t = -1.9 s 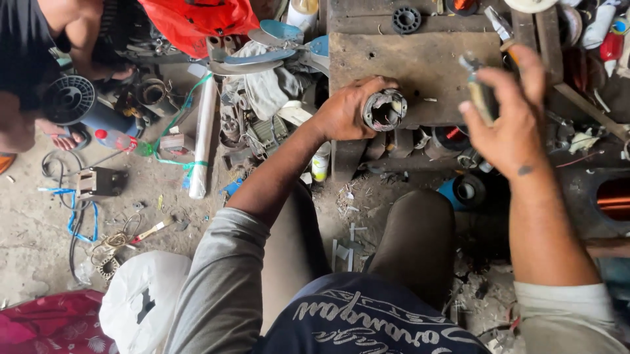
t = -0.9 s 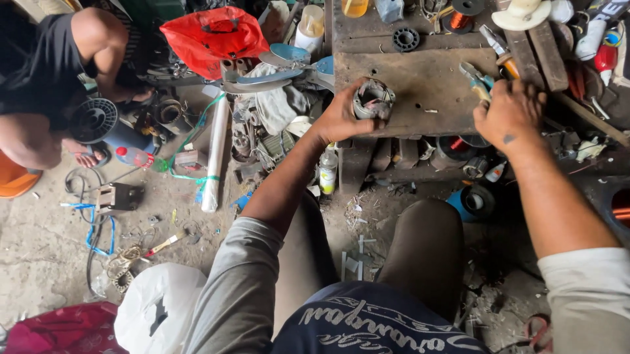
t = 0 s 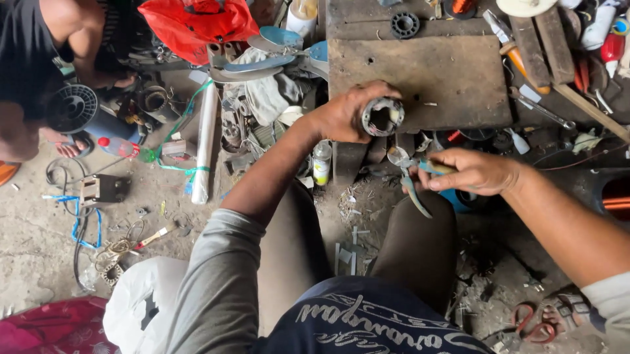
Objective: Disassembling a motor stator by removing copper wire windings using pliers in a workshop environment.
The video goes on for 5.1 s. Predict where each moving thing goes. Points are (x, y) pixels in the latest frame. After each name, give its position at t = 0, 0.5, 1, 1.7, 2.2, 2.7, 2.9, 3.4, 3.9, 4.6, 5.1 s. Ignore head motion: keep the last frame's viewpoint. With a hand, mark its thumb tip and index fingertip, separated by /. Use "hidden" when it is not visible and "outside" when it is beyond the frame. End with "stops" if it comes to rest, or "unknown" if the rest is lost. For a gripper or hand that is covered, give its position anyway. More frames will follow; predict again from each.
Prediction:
round metal motor stator: (382, 116) (396, 128) (395, 118) (391, 118) (386, 111) (390, 106) (393, 104) (376, 108) (360, 112) (385, 134) (379, 139)
teal-handled cutting pliers: (413, 175) (421, 165) (422, 163) (419, 162) (419, 156) (418, 146) (421, 143) (422, 121) (406, 165) (402, 190) (388, 186)
left hand: (370, 138)/(400, 96) (371, 140)/(415, 111) (374, 142)/(413, 104) (386, 144)/(404, 96) (385, 138)/(393, 98) (409, 86)/(384, 98) (407, 72)/(381, 93) (388, 67)/(362, 82) (354, 86)/(364, 91) (397, 129)/(380, 133) (395, 116)/(385, 133)
right hand: (437, 184)/(427, 182) (436, 175)/(423, 178) (424, 176)/(418, 182) (416, 173)/(428, 189) (411, 165)/(423, 186) (416, 154)/(429, 180) (416, 149)/(429, 174) (406, 138)/(414, 145) (414, 175)/(401, 182) (414, 196)/(397, 204) (392, 190)/(404, 205)

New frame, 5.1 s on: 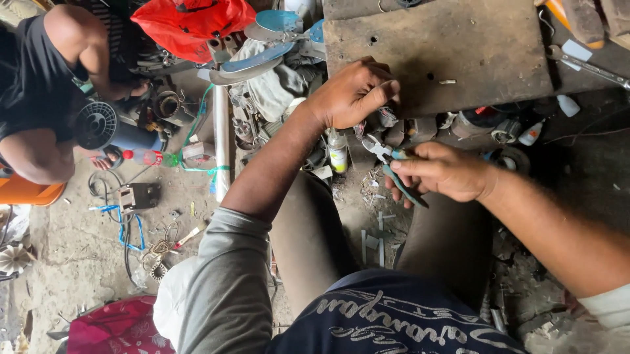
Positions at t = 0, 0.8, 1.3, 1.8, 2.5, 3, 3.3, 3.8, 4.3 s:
round metal motor stator: (381, 113) (373, 90) (374, 77) (379, 80) (378, 103) (376, 109) (384, 105) (386, 100) (389, 96)
teal-handled cutting pliers: (392, 163) (411, 100) (415, 162) (416, 155) (405, 141) (411, 138) (418, 134) (412, 126) (447, 158)
left hand: (394, 86)/(389, 106) (339, 51)/(369, 63) (341, 50)/(374, 53) (386, 112)/(381, 53) (394, 121)/(377, 77) (394, 132)/(387, 78) (395, 134)/(396, 78) (392, 126)/(392, 74) (386, 135)/(401, 76)
right hand: (400, 167)/(414, 182) (398, 109)/(420, 135) (422, 162)/(405, 175) (429, 151)/(411, 162) (414, 137)/(416, 170) (408, 143)/(428, 164) (409, 146)/(418, 168) (405, 138)/(419, 153) (466, 177)/(449, 192)

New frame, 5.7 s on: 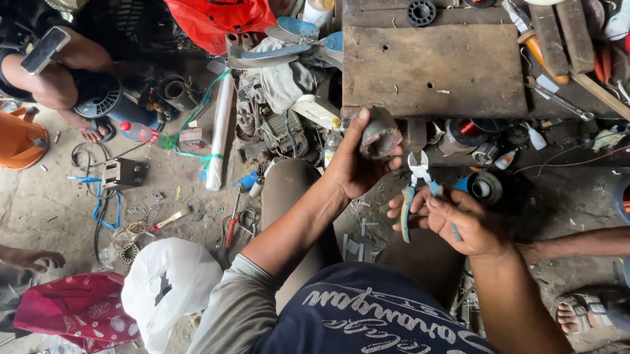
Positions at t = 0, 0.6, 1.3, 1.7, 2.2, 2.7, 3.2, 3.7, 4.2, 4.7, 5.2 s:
round metal motor stator: (379, 134) (364, 169) (367, 180) (372, 177) (339, 168) (345, 167) (349, 169) (347, 186) (350, 184) (348, 184) (355, 186)
teal-handled cutting pliers: (421, 187) (407, 206) (414, 208) (406, 220) (438, 209) (412, 183) (397, 175) (400, 210) (391, 211) (386, 219) (394, 218)
left hand: (362, 108)/(388, 129) (373, 192)/(370, 148) (361, 212)/(381, 163) (371, 210)/(392, 159) (346, 194)/(350, 147) (360, 195)/(349, 148) (368, 190)/(346, 148) (350, 216)/(363, 171) (354, 214)/(364, 166) (361, 214)/(367, 160) (366, 208)/(364, 152)
right hand: (431, 195)/(413, 203) (427, 224)/(414, 236) (416, 224)/(422, 237) (425, 222)/(417, 245) (435, 229)/(433, 201) (410, 194)/(418, 187) (399, 184)/(409, 176) (395, 228)/(416, 243) (386, 224)/(401, 243) (389, 242)/(399, 258) (403, 232)/(401, 246)

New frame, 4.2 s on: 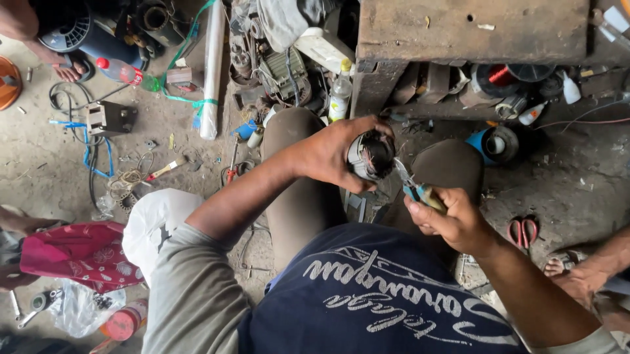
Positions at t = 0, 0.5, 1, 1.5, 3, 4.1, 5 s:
round metal motor stator: (371, 155) (369, 157) (377, 159) (376, 147) (379, 160) (375, 168) (376, 165)
teal-handled cutting pliers: (414, 189) (410, 200) (418, 199) (417, 174) (441, 184) (409, 143) (431, 100)
bundle of copper wire: hidden hidden hidden hidden (413, 145) (394, 148) (413, 135)
left hand: (372, 190)/(388, 136) (382, 191)/(395, 130) (387, 184)/(392, 121) (386, 162)/(375, 111) (381, 186)/(394, 136) (375, 199)/(394, 138) (381, 202)/(396, 144)
right hand: (407, 203)/(422, 224) (411, 226)/(421, 243) (427, 215)/(423, 229) (406, 185)/(418, 171) (458, 195)/(461, 223) (410, 160)/(404, 140) (405, 143)/(414, 113)

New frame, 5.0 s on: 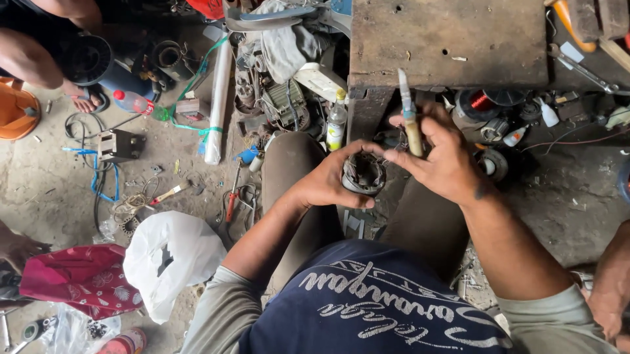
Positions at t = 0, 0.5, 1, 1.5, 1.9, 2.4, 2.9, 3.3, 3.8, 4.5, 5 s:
round metal motor stator: (363, 174) (362, 175) (344, 172) (337, 173) (345, 177) (352, 162) (366, 196) (394, 93) (393, 74) (382, 72) (389, 73)
teal-handled cutting pliers: (409, 113) (432, 95) (402, 172) (396, 171) (396, 173) (396, 175) (410, 219) (442, 119) (437, 105) (421, 120) (443, 91)
bundle of copper wire: (396, 146) (393, 147) (380, 134) (372, 130) (387, 147) (397, 149) (402, 186) (444, 80) (445, 64) (446, 55) (447, 48)
left hand: (370, 208)/(380, 154) (372, 207)/(376, 141) (359, 205)/(352, 113) (342, 206)/(352, 118) (355, 213)/(360, 123) (368, 188)/(356, 136) (360, 216)/(376, 167) (395, 120)/(401, 63) (406, 105)/(405, 54) (401, 110)/(394, 54) (409, 100)/(392, 48)
right hand: (389, 153)/(395, 125) (423, 113)/(414, 119) (393, 181)/(398, 166) (397, 185)/(391, 167) (399, 185)/(395, 167) (392, 184)/(407, 189) (404, 228)/(420, 233) (447, 134)/(464, 114) (440, 131)/(442, 135) (416, 134)/(404, 138) (447, 112)/(457, 88)

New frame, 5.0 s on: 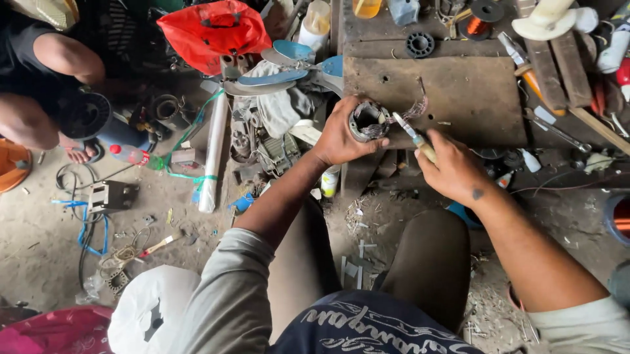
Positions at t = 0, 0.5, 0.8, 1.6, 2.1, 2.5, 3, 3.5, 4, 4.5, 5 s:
round metal motor stator: (369, 121) (378, 131) (378, 131) (378, 131) (378, 131) (378, 131) (378, 131) (378, 131) (378, 131) (378, 131) (392, 112)
teal-handled cutting pliers: (416, 139) (422, 138) (419, 149) (407, 134) (399, 150) (402, 138) (397, 127) (393, 137) (409, 128) (470, 100) (470, 100)
bundle of copper wire: (416, 104) (422, 101) (412, 104) (404, 89) (404, 92) (394, 80) (394, 82) (394, 78) (396, 75) (395, 62) (410, 71)
left hand: (388, 145)/(372, 103) (415, 99)/(406, 89) (423, 99)/(417, 109) (412, 81)/(413, 90) (410, 88)/(410, 92) (397, 71)/(399, 81) (396, 74)/(397, 85) (394, 64)/(400, 76) (387, 60)/(396, 68) (389, 52)/(400, 53) (385, 109)/(386, 104)
right hand: (421, 156)/(427, 136) (428, 156)/(434, 153) (428, 165)/(428, 146) (414, 146)/(423, 135) (402, 155)/(385, 158) (413, 158)/(417, 124) (406, 142)/(413, 120) (397, 138)/(378, 143) (416, 146)/(419, 141) (400, 105)/(401, 87) (406, 85)/(407, 86)

